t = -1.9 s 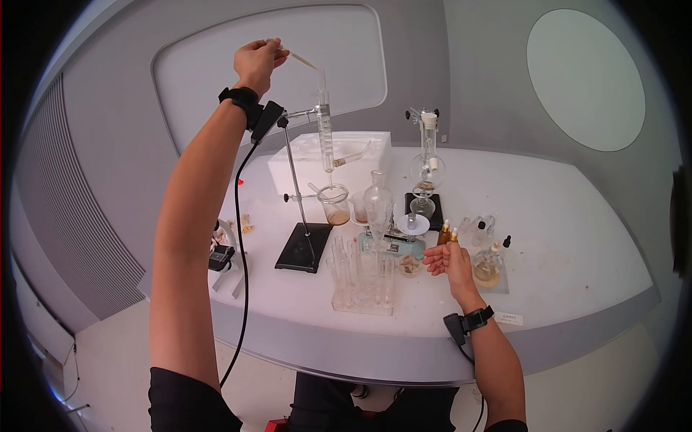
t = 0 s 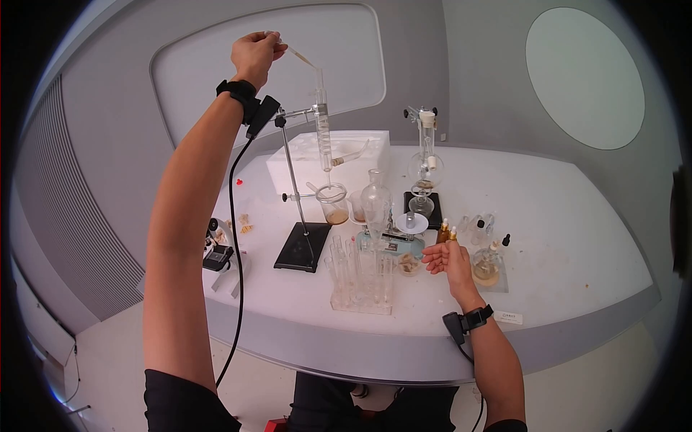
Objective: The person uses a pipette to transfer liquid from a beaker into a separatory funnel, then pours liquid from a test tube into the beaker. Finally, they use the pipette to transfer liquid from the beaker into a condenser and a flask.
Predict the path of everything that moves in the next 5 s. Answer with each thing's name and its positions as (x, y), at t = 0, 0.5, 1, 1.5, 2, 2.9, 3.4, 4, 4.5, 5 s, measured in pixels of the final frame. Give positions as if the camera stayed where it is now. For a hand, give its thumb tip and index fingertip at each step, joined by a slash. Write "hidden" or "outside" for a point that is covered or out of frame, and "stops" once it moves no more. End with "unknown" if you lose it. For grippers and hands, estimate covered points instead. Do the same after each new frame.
clear plastic pipette: (290, 50) (292, 49) (292, 49) (291, 49) (291, 49) (292, 50) (292, 48) (292, 49) (278, 50) (254, 115)
left hand: (278, 33)/(276, 36) (279, 34)/(277, 36) (278, 34)/(278, 36) (279, 34)/(278, 37) (279, 33)/(279, 36) (280, 34)/(279, 37) (281, 34)/(280, 36) (281, 35)/(280, 38) (262, 42)/(261, 43) (237, 109)/(238, 109)

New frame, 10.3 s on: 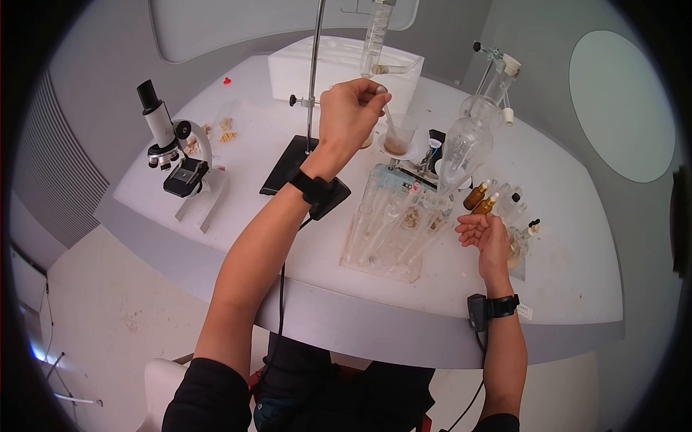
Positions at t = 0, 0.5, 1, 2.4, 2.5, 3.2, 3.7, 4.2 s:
clear plastic pipette: (387, 112) (387, 111) (388, 112) outside outside outside outside outside
left hand: (386, 97)/(382, 95) (388, 98)/(382, 96) (388, 98)/(380, 95) outside outside outside outside outside

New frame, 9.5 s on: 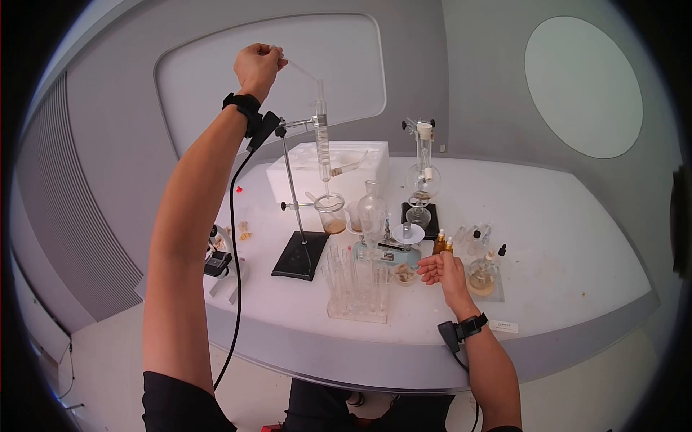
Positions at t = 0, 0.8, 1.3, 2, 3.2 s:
clear plastic pipette: (293, 64) (277, 59) (294, 153) (341, 195) (345, 200)
left hand: (279, 49)/(278, 53) (258, 48)/(255, 53) (276, 146)/(277, 144) (339, 184)/(335, 182) (344, 187)/(340, 188)

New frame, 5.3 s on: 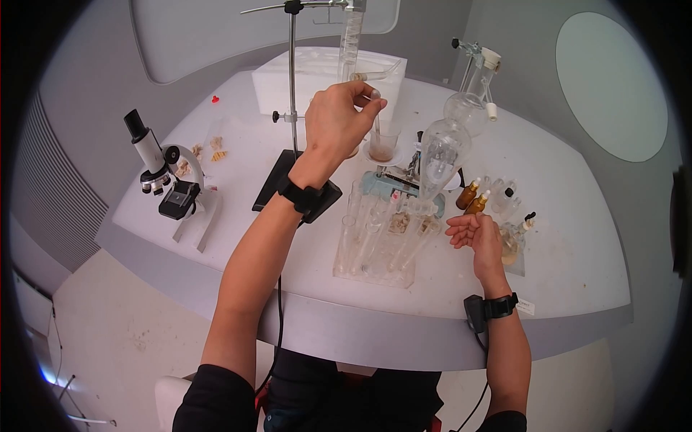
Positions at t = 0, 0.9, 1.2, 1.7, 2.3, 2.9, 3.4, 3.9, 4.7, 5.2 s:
clear plastic pipette: (377, 119) (378, 118) (378, 118) (377, 117) (351, 107) (331, 60) outside outside outside outside

